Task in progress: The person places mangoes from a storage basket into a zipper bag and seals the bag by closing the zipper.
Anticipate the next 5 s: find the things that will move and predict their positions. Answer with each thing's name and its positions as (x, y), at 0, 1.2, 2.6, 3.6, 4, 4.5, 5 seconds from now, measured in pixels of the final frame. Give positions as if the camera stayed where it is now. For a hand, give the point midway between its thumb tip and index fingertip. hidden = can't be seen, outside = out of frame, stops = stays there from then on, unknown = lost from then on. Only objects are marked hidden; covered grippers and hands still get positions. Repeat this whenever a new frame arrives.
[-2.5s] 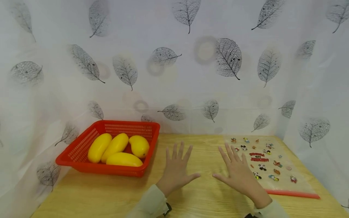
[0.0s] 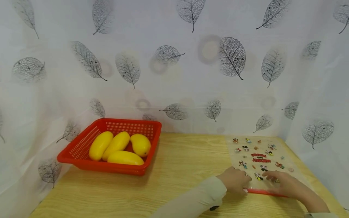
clear cartoon-print zipper bag with red zipper: (266, 163) (265, 165) (253, 165) (248, 173) (245, 173) (243, 169) (245, 169)
left hand: (250, 189) (247, 185) (227, 176) (219, 173) (216, 171) (222, 175) (221, 176)
right hand: (265, 184) (266, 188) (249, 183) (240, 190) (241, 190) (240, 183) (240, 181)

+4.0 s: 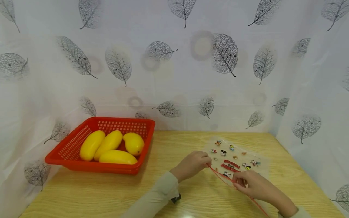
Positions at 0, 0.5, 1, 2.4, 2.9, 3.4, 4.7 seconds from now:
left hand: (210, 168) (215, 172) (214, 173) (204, 170) (206, 167) (212, 178) (207, 173)
right hand: (233, 186) (232, 179) (232, 177) (242, 160) (238, 163) (239, 162) (225, 176)

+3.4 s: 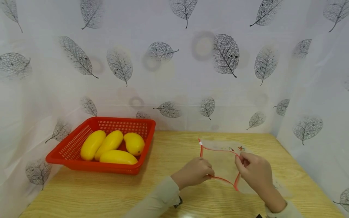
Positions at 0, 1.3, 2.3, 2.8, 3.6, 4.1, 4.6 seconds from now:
left hand: (212, 179) (207, 173) (205, 172) (209, 181) (203, 177) (205, 170) (203, 170)
right hand: (240, 163) (225, 177) (227, 177) (225, 180) (227, 172) (220, 180) (230, 171)

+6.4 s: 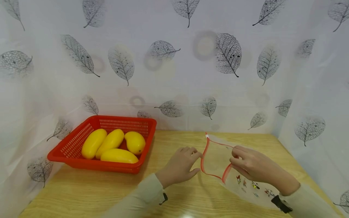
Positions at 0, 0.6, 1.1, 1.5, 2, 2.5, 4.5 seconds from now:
clear cartoon-print zipper bag with red zipper: (240, 171) (231, 164) stops
left hand: (201, 164) (187, 154) (169, 138) (151, 126) (134, 114) (125, 115) unknown

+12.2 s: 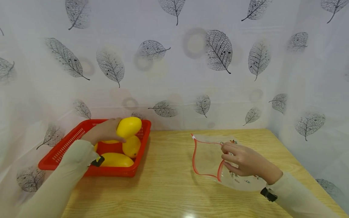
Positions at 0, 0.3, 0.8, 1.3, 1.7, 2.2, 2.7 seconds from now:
yellow mango: (127, 128) (132, 131) (140, 132) (145, 134) (151, 138) (162, 146) (166, 149)
left hand: (126, 132) (130, 133) (138, 134) (143, 136) (148, 140) (160, 148) (163, 151)

